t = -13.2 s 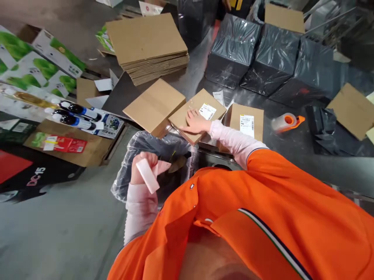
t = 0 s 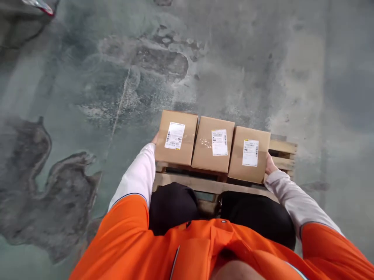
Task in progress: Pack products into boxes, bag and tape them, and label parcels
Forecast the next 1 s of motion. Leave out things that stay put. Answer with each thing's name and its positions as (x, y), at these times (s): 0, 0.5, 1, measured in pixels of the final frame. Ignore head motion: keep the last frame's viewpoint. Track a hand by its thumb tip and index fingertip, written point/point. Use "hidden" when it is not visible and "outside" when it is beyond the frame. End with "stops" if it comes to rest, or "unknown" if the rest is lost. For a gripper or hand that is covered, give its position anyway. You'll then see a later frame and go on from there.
sealed brown cardboard box: (213, 145) (214, 142) (221, 138)
right hand: (259, 144)/(257, 149) (267, 138)/(263, 136) (229, 115)/(235, 122)

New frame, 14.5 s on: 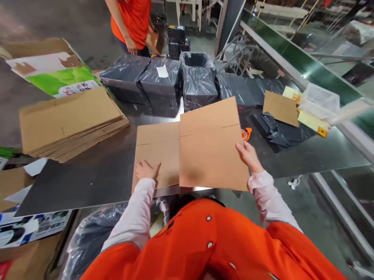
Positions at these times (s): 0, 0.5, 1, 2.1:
flattened cardboard box: (213, 146) (256, 157) (250, 164) (239, 169)
left hand: (161, 164)/(149, 162) (180, 171)/(174, 165) (180, 172)/(174, 165) (182, 173)/(176, 165)
right hand: (235, 143)/(235, 144) (279, 155)/(274, 153) (272, 160)/(266, 159) (262, 165)/(259, 162)

